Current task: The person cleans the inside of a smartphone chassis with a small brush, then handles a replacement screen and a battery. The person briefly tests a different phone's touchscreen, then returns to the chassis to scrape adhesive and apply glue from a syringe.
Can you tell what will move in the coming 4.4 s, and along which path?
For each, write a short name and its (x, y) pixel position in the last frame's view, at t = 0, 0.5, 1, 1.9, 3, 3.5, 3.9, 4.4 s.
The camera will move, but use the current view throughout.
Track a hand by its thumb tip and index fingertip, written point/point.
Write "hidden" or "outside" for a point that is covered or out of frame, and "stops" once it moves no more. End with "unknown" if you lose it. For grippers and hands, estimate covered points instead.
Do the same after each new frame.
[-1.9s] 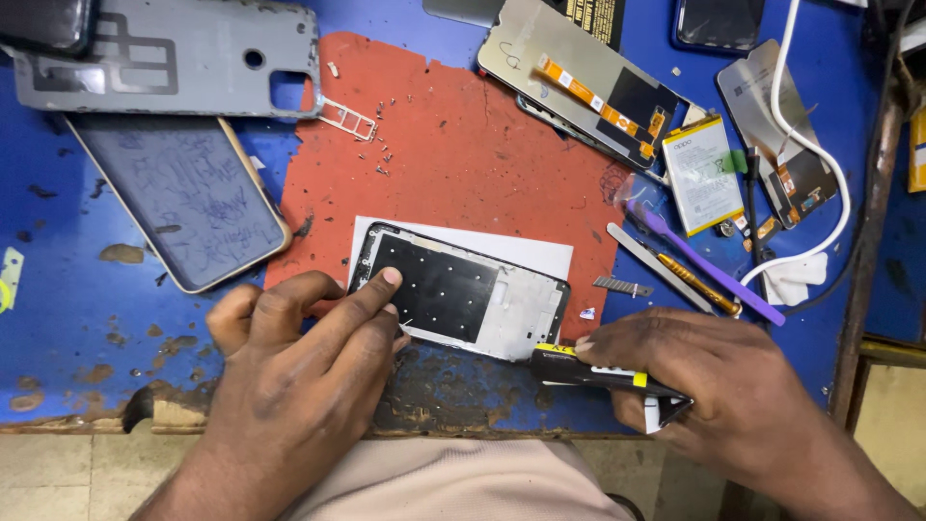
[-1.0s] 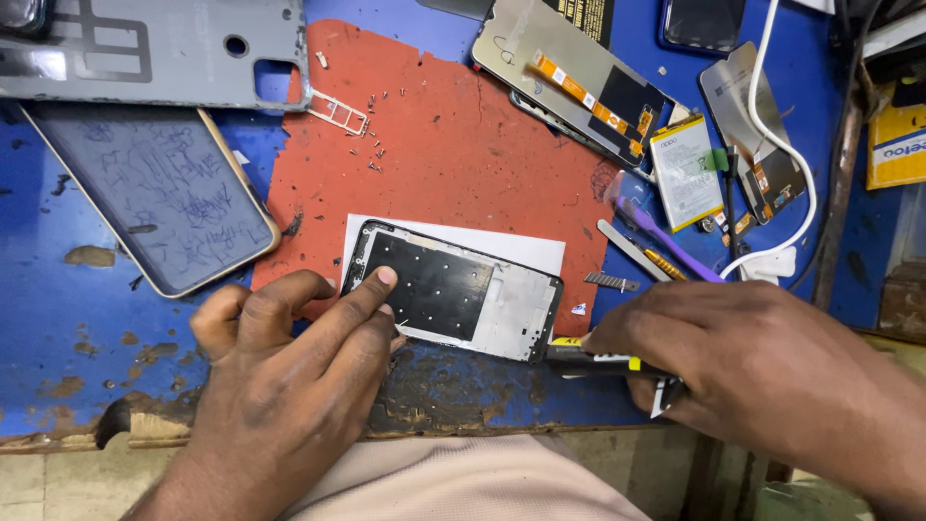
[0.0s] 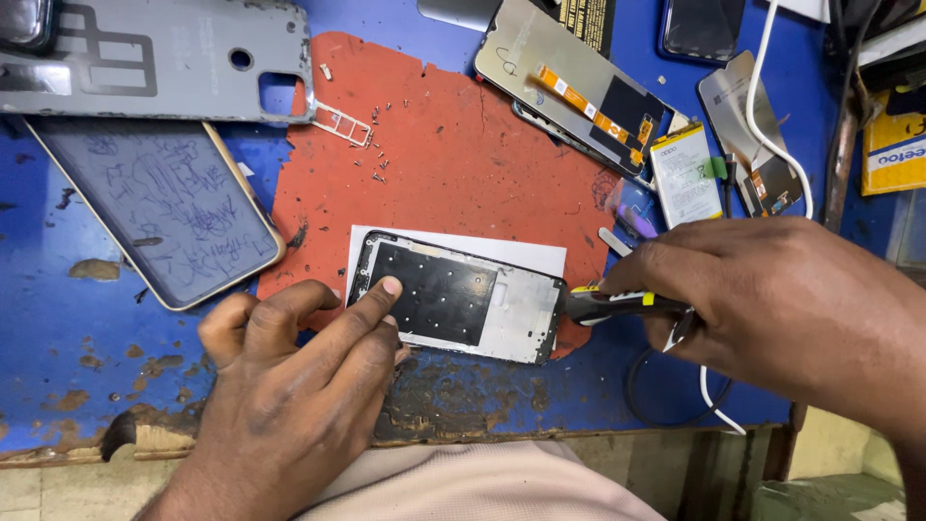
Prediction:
black glue tube with yellow and white label: (625, 304) (694, 266) (654, 294) (655, 282) (660, 276) (661, 283) (657, 289) (747, 261)
right hand: (660, 338)/(606, 281) (689, 280)/(673, 244) (650, 318)/(638, 269) (651, 311)/(638, 257) (658, 308)/(643, 254) (653, 312)/(643, 261) (648, 316)/(640, 263) (716, 266)/(742, 238)

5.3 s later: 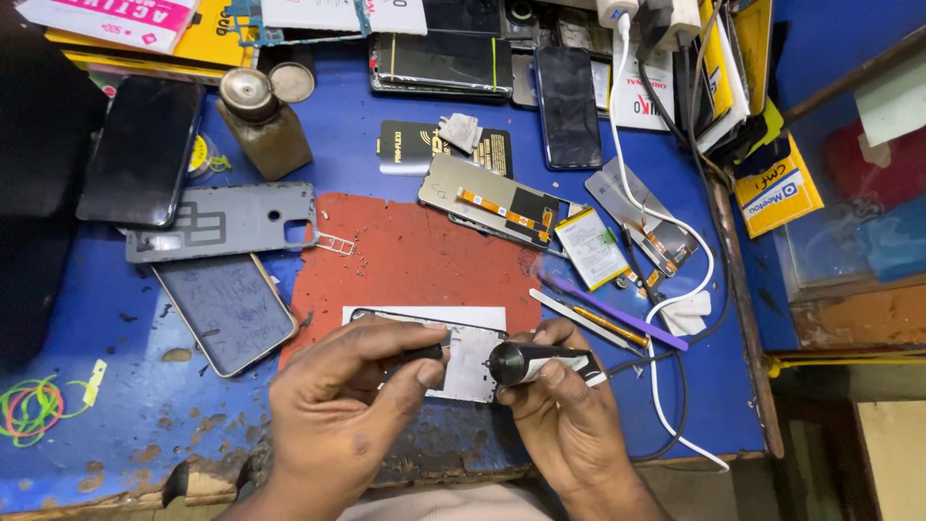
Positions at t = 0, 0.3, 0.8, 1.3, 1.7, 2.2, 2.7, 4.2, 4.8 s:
black glue tube with yellow and white label: (547, 363) (547, 358) (543, 355) (545, 358) (545, 358) (541, 356) (546, 356) (642, 340) (714, 286)
small black glue cap: (425, 353) (443, 352) (467, 354) (463, 352) (464, 353) (461, 353) (459, 345) hidden hidden
left hand: (430, 370)/(433, 332) (447, 365)/(454, 335) (464, 368)/(469, 345) (457, 364)/(462, 343) (459, 364)/(466, 341) (456, 364)/(466, 339) (457, 355)/(458, 336) (437, 413)/(424, 344) (270, 382)/(270, 381)
right hand: (549, 363)/(544, 341) (552, 358)/(543, 338) (552, 356)/(539, 336) (554, 355)/(543, 338) (549, 356)/(539, 336) (547, 354)/(537, 337) (552, 355)/(546, 334) (634, 344)/(651, 311) (727, 303)/(739, 299)

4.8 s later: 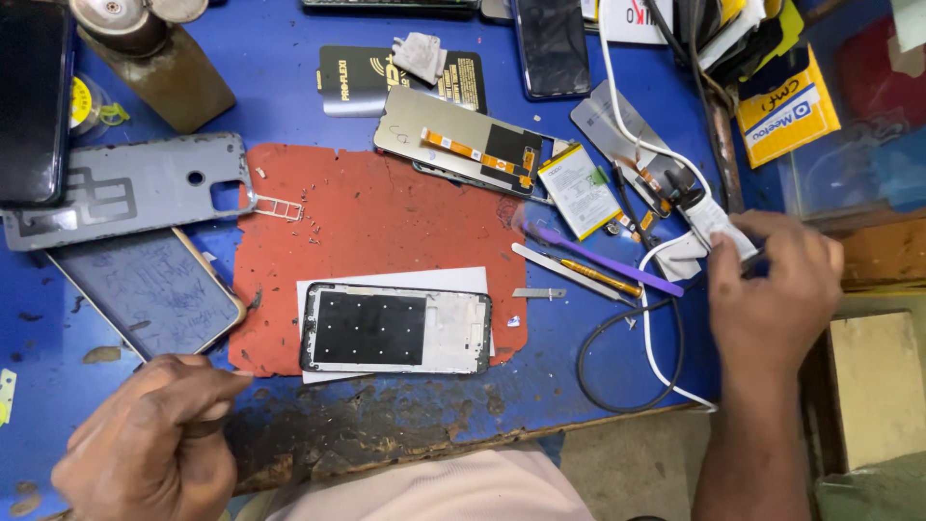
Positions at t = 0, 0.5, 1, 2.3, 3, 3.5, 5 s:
small metal cutter blade: (538, 292) (533, 298) hidden hidden (536, 361) hidden hidden
left hand: (218, 368)/(216, 370) (232, 356)/(221, 363) (213, 387)/(231, 356) (376, 389)/(399, 323) (376, 388)/(401, 322) (364, 366)/(377, 277) (318, 348)/(379, 248)
right hand: (725, 240)/(739, 236) (548, 302)/(552, 290) (601, 295)/(597, 277) (499, 464)/(504, 462) (559, 365)/(556, 351) (531, 424)/(541, 431) (443, 420)/(454, 425)

